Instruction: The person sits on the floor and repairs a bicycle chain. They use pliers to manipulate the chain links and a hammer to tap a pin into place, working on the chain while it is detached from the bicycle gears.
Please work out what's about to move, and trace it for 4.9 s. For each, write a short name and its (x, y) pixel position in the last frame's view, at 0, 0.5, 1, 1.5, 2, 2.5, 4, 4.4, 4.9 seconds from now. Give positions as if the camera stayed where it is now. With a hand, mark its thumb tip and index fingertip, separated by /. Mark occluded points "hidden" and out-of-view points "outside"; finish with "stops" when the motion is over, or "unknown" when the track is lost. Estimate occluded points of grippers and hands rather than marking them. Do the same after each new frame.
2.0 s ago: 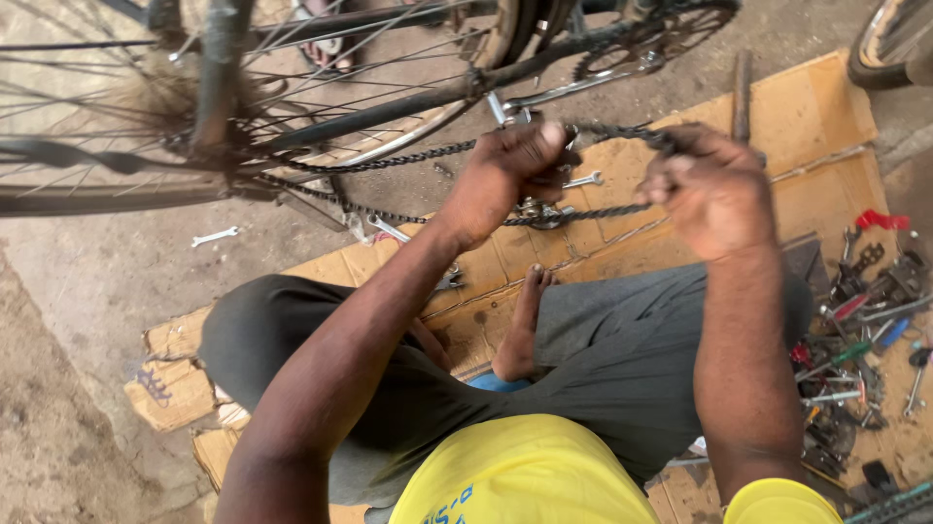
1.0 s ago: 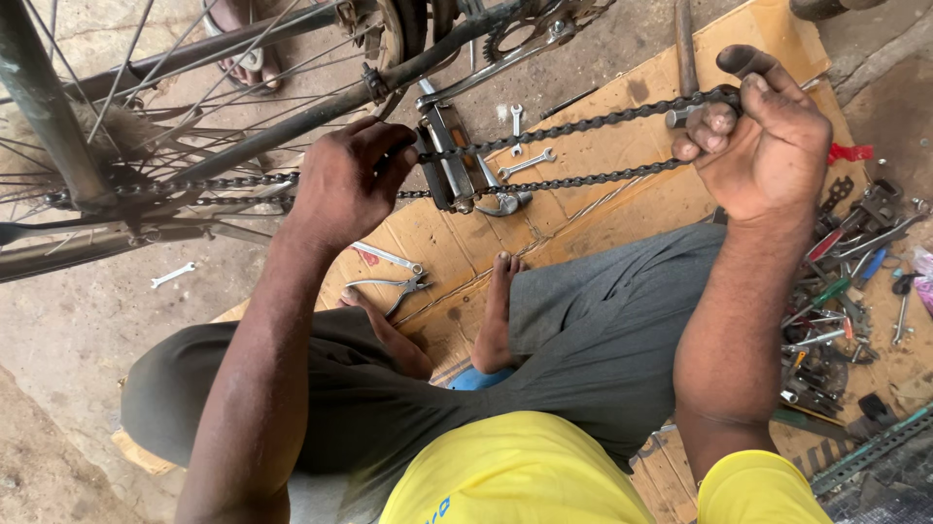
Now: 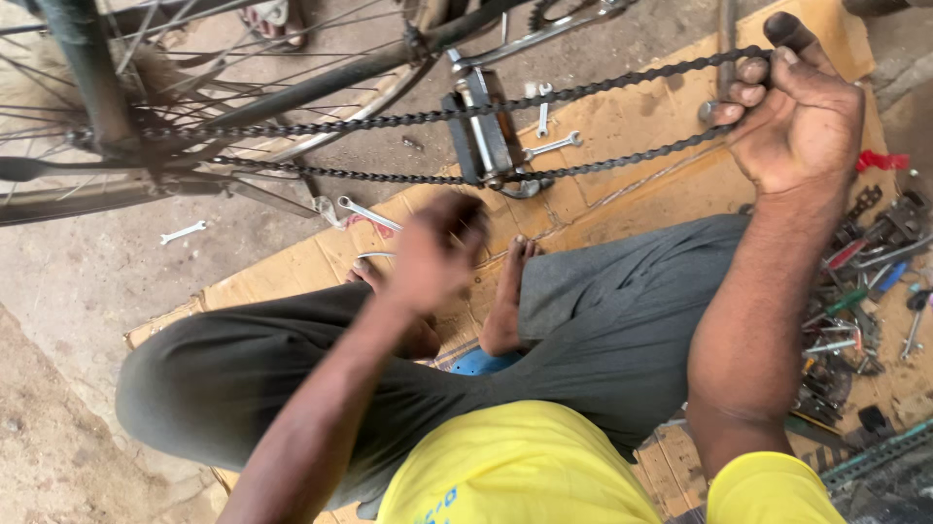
black bicycle chain: (466, 112) (445, 107) (434, 104) (448, 91) (337, 119) (238, 150) (275, 108) (253, 111) (220, 65)
left hand: (476, 226)/(476, 206) (412, 197)/(427, 182) (394, 178)/(406, 168) (349, 134)/(351, 115) (357, 121)/(376, 116) (414, 143)/(386, 122) (168, 200)/(191, 186) (62, 229)/(115, 226) outside/(44, 180)
right hand: (788, 59)/(782, 45) (769, 42)/(766, 29) (772, 37)/(770, 19) (786, 35)/(786, 28) (684, 79)/(688, 54) (221, 166)/(201, 137) (295, 121)/(277, 101) (317, 105)/(292, 85) outside

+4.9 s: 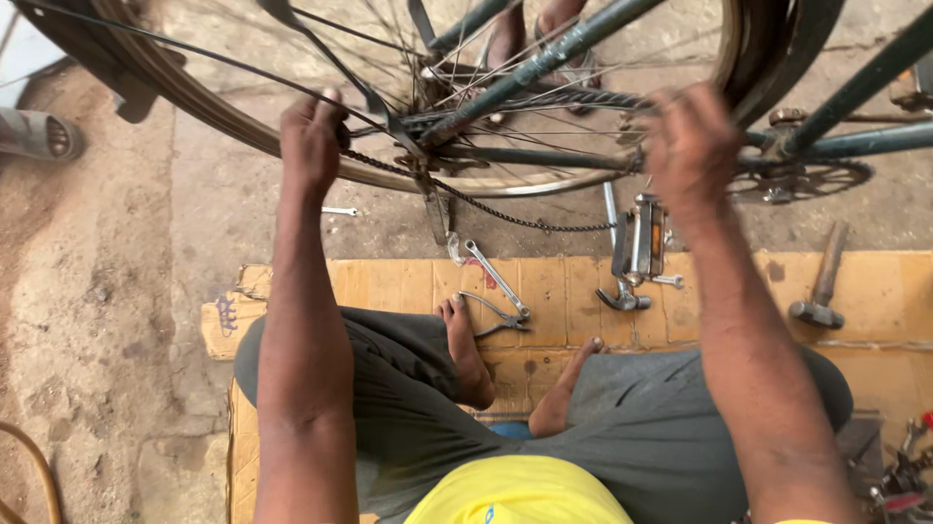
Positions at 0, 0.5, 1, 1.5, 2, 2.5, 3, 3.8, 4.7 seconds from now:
black bicycle chain: (518, 102) (586, 125) (635, 98) (591, 227) (559, 240) (522, 241) (516, 246) (537, 225) (523, 238)
left hand: (330, 88)/(343, 114) (327, 79)/(340, 91) (311, 66)/(332, 79) (421, 153)/(424, 121) (607, 316)/(608, 305) (526, 326)/(544, 291) (528, 290)/(544, 267) (562, 280)/(560, 265) (579, 286)/(581, 262)
right hand: (651, 112)/(654, 101) (739, 135)/(741, 128) (899, 147)/(911, 131) (694, 277)/(698, 259) (623, 332)/(617, 314) (569, 298)/(557, 289) (573, 270)/(568, 261) (593, 277)/(592, 267) (605, 287)/(601, 269)

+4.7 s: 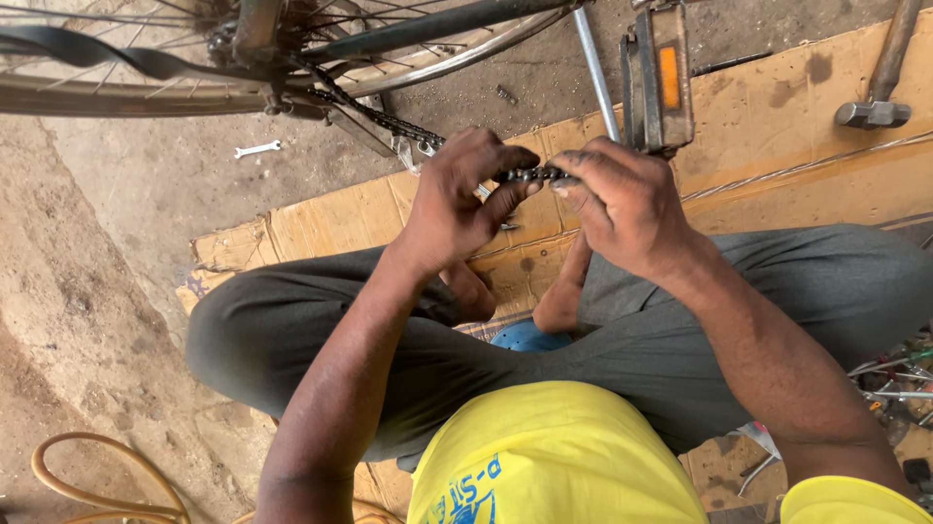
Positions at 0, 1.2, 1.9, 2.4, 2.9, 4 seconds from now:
black bicycle chain: (452, 153) (484, 152) (495, 191) (492, 200) (490, 183) (529, 199)
left hand: (535, 192)/(530, 162) (520, 207)/(524, 195) (506, 219)/(519, 187) (500, 229)/(517, 209) (502, 198)/(499, 189) (531, 214)/(523, 208)
right hand: (570, 181)/(559, 161) (561, 193)/(538, 177) (544, 202)/(529, 198) (538, 214)/(528, 211) (537, 193)/(522, 188) (575, 239)/(569, 216)

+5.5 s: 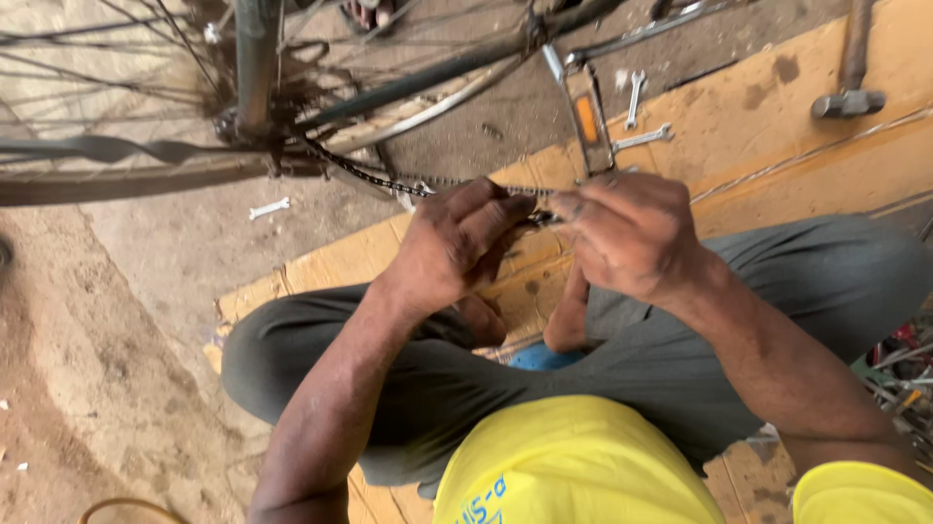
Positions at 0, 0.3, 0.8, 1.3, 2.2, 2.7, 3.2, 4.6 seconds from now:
black bicycle chain: (503, 194) (523, 203) (519, 201) (518, 199) (433, 222) (444, 238) (443, 234) (552, 123)
left hand: (522, 232)/(526, 199) (509, 230)/(525, 193) (528, 225)/(533, 187) (529, 214)/(530, 193) (525, 194)/(526, 197) (518, 200)/(516, 203) (499, 199)/(492, 194) (254, 170)/(266, 153)
right hand: (560, 208)/(556, 194) (555, 219)/(558, 193) (562, 218)/(555, 192) (559, 211)/(555, 183) (541, 201)/(534, 184) (504, 207)/(499, 188) (507, 216)/(515, 214) (756, 128)/(745, 133)

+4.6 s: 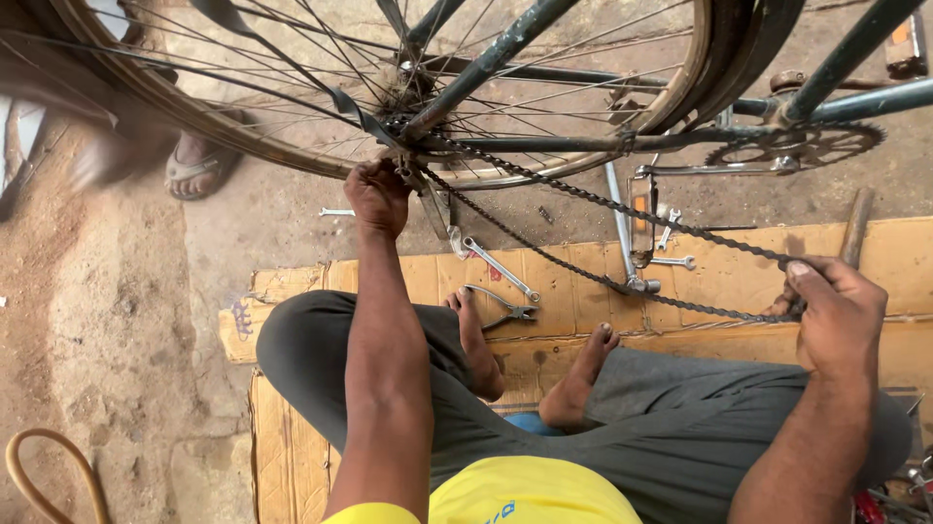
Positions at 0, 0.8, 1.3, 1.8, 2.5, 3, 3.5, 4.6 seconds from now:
black bicycle chain: (627, 211) (656, 210) (561, 277) (505, 305) (494, 249) (488, 227) (488, 227) (470, 223)
left hand: (371, 159)/(389, 150) (337, 113)/(340, 85) (276, 90)/(258, 70) (295, 48)/(324, 40) (295, 64)/(332, 56) (278, 103)/(334, 110) (274, 94)/(324, 107) (506, 250)/(498, 247)
right hand: (795, 267)/(785, 269) (897, 307)/(896, 304) (691, 331)/(683, 335) (525, 279)/(525, 275) (544, 241)/(552, 240) (699, 238)/(687, 210) (859, 64)/(893, 48) (798, 170)/(836, 156)

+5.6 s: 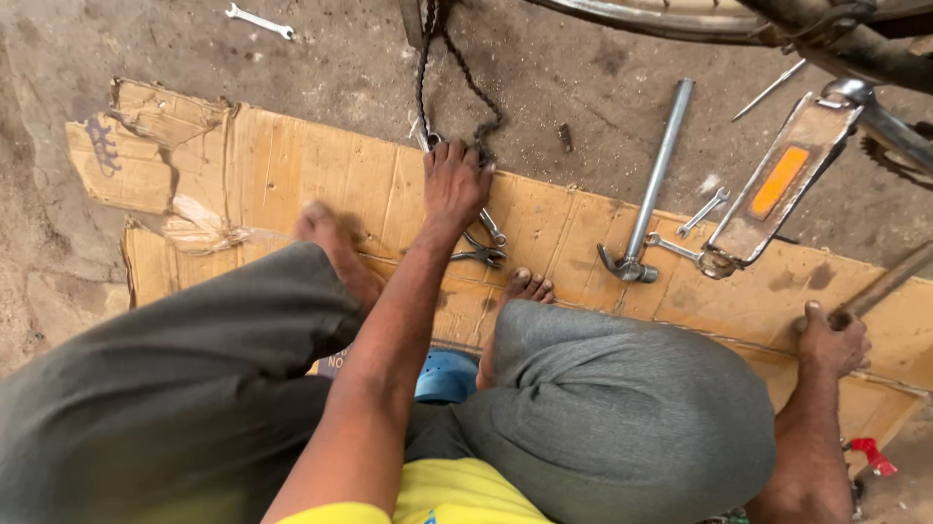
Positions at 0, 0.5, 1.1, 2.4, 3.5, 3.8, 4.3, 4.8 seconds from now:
black bicycle chain: (459, 116) (519, 140) (521, 163) (531, 169) (511, 134) (487, 135) (471, 133) (459, 150)
wooden-handled lump hammer: (867, 298) (654, 312) (654, 312) (654, 312) hidden hidden hidden hidden
left hand: (490, 168)/(475, 158) (525, 211)/(526, 200) (505, 220)/(498, 208) (602, 339)/(604, 315) (553, 276)/(549, 242) (534, 263)/(524, 246) (527, 273)/(520, 257) (541, 251)/(549, 229)
right hand: (807, 298)/(847, 309) (567, 215)/(565, 176) (547, 221)/(557, 209) (624, 343)/(609, 289) (574, 276)/(593, 259) (556, 283)/(558, 271) (554, 270)/(577, 260) (573, 254)/(591, 244)

